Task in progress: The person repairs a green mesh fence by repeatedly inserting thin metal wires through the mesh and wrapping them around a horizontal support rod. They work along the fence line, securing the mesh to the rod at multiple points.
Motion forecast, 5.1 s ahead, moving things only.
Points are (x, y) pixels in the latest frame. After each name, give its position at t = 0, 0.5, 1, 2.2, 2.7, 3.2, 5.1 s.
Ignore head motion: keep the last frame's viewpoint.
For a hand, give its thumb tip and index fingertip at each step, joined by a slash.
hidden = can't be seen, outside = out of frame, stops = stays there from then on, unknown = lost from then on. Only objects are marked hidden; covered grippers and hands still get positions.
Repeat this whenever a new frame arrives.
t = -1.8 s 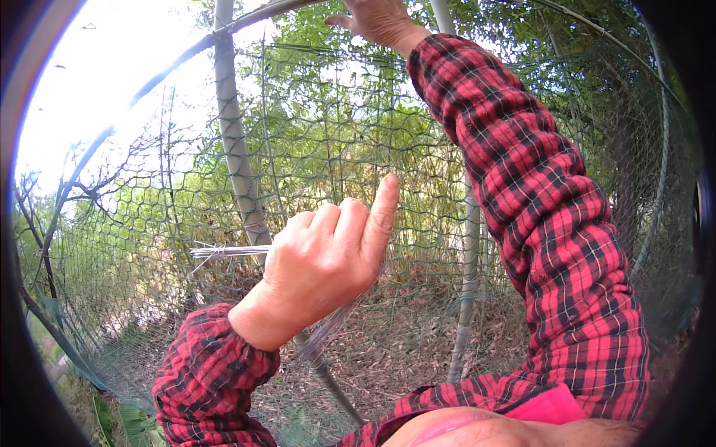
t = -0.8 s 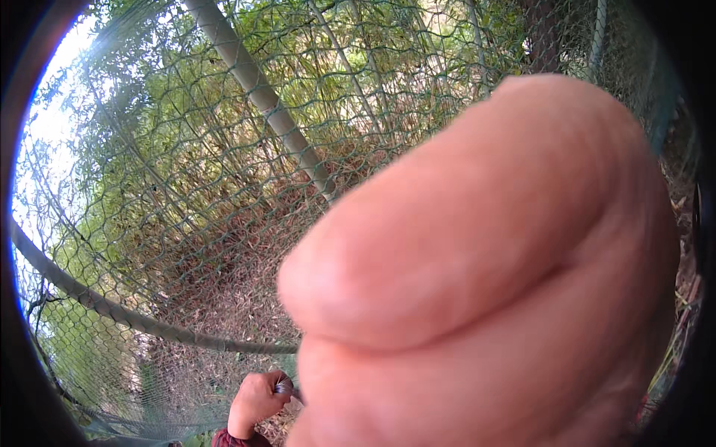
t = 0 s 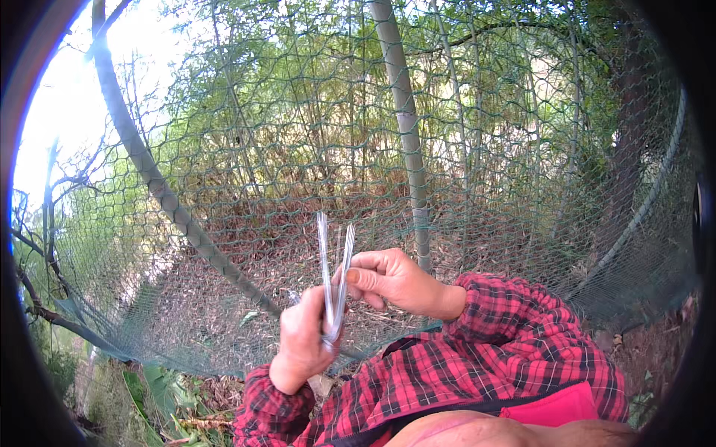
bundle of thin metal wires: (333, 302) (370, 321) (321, 320) (351, 314) (359, 321) (226, 268) outside
single thin metal wire: hidden hidden hidden (379, 273) (350, 274) (459, 96) (441, 41)
left hand: (338, 305)/(333, 295) (406, 342)/(413, 335) (334, 307)/(330, 289) (367, 312)/(376, 321) (377, 324)/(385, 330) (241, 254)/(238, 228) outside
right hand: (347, 278)/(338, 290) (361, 290)/(363, 302) (356, 347)/(354, 346) (396, 268)/(396, 262) (385, 274)/(375, 271) (485, 42)/(456, 22) (442, 3)/outside

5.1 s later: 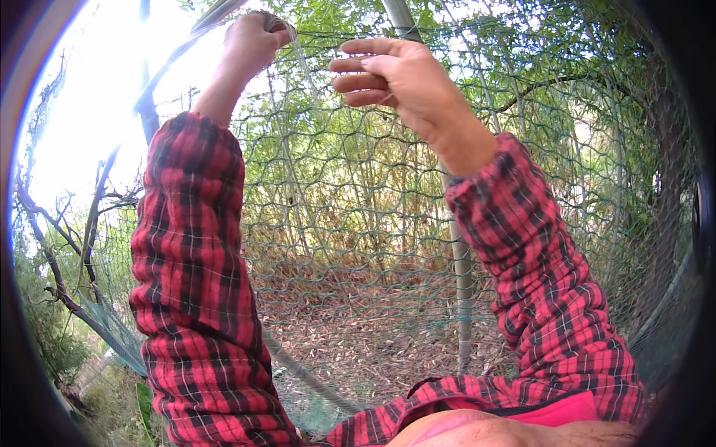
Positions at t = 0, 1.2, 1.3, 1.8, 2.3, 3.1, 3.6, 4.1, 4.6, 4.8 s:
bundle of thin metal wires: (282, 27) outside outside outside outside outside (289, 7) outside outside (241, 7)
single thin metal wire: (380, 101) (311, 5) (311, 3) (300, 12) (313, 17) hidden hidden hidden hidden hidden
left hand: (289, 34)/(277, 34) outside outside outside outside outside outside outside outside outside
right hand: (366, 57)/(346, 49) outside outside (305, 10)/outside (329, 14)/(315, 14) outside outside outside outside outside

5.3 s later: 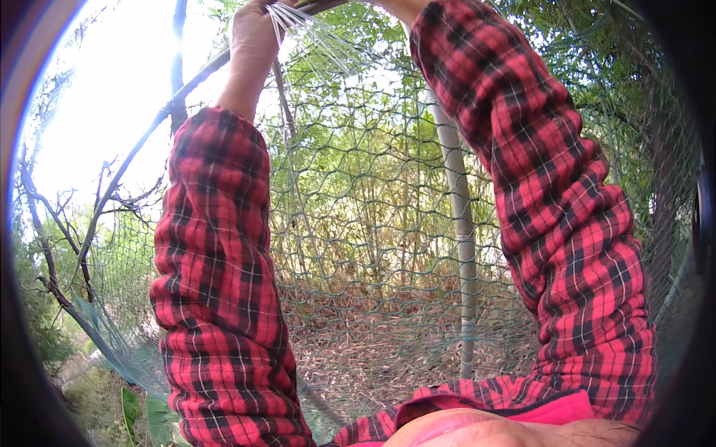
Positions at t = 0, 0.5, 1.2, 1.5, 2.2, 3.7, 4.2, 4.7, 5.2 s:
bundle of thin metal wires: (289, 16) (246, 84) (162, 359) (192, 359) (235, 371) (260, 402) (272, 410) (267, 443) outside
left hand: outside (243, 55)/(246, 36) (137, 289)/(139, 265) (178, 302)/(181, 284) (229, 330)/(233, 320) (256, 367)/(261, 362) (269, 369)/(275, 366) (257, 420)/(269, 408) (420, 441)/(421, 445)
right hand: outside outside outside outside (447, 15)/(436, 14) outside/(452, 3) (439, 0)/outside (384, 199)/(373, 197) (406, 446)/(397, 444)

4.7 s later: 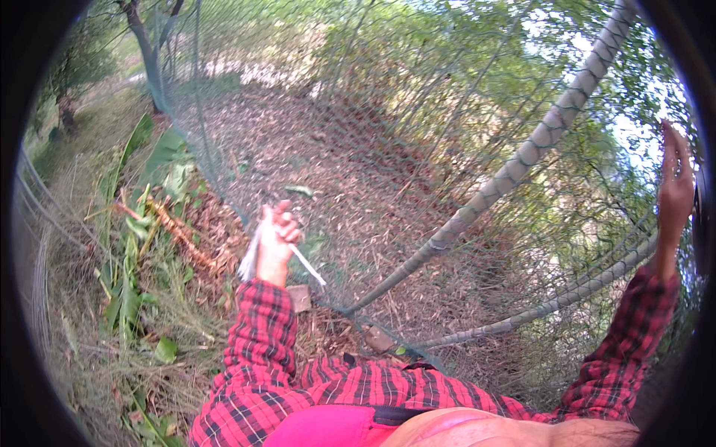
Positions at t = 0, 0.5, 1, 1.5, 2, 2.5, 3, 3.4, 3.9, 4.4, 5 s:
bundle of thin metal wires: (258, 237) (344, 342) (347, 350) (290, 317) (260, 318) (228, 305) (213, 251) (218, 214) (210, 175) (203, 124) (207, 102)
left hand: (268, 206)/(291, 202) (386, 343)/(380, 345) (395, 367)/(386, 360) (317, 338)/(315, 343) (284, 339)/(283, 343) (253, 315)/(253, 327) (236, 256)/(240, 268) (241, 226)/(237, 231) (223, 188)/(222, 188) (204, 127)/(205, 127) (213, 101)/(211, 109)
right hand: (622, 156)/(617, 142) (378, 341)/(369, 330) (368, 361)/(361, 360) (300, 319)/(300, 332) (273, 328)/(277, 332) (245, 309)/(248, 312) (229, 246)/(226, 250) (237, 219)/(236, 222) (223, 179)/(222, 181) (209, 124)/(210, 127) (215, 96)/(216, 100)

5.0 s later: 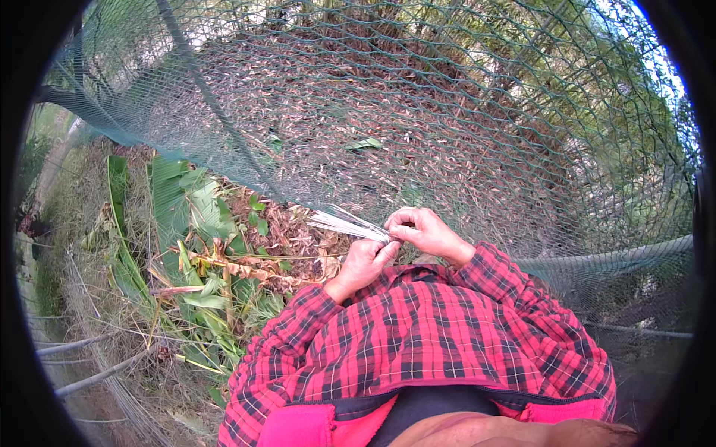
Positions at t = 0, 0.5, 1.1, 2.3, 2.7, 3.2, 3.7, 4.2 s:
bundle of thin metal wires: (358, 229) (350, 309) (335, 311) (391, 318) (498, 372) (642, 385) (648, 348) (651, 356)
single thin metal wire: hidden hidden hidden (463, 342) (532, 316) (551, 305) (553, 298) (547, 300)
left hand: (396, 245)/(391, 254) (389, 319)/(380, 321) (370, 324)/(374, 324) (423, 314)/(422, 306) (516, 394)/(538, 338) (619, 422)/(631, 424) (651, 394)/(644, 399) unknown
right hand: (391, 232)/(389, 232) (387, 315)/(390, 310) (370, 318)/(374, 313) (504, 325)/(496, 323) (548, 319)/(545, 315) (559, 317)/(555, 310) (558, 315)/(555, 309) (550, 313)/(547, 307)

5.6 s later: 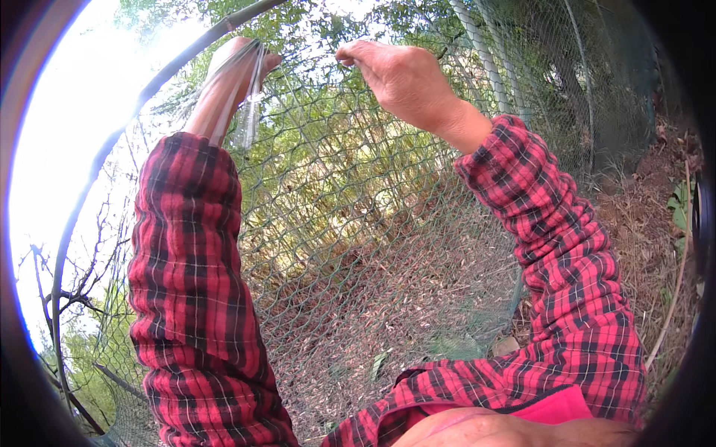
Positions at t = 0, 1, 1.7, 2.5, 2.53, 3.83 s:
bundle of thin metal wires: (248, 61) (191, 24) (183, 32) (179, 43) (180, 43) (175, 38)
single thin metal wire: (341, 65) (224, 32) (206, 27) (245, 36) (245, 36) hidden
left hand: (272, 55)/(262, 63) (182, 7)/(182, 13) (194, 5)/(176, 16) (165, 10)/(166, 9) (162, 11)/(164, 9) (155, 16)/(162, 13)
right hand: (357, 59)/(344, 51) (224, 29)/(231, 20) (205, 27)/(212, 16) (241, 45)/(220, 52) (242, 45)/(220, 52) (174, 8)/(168, 18)

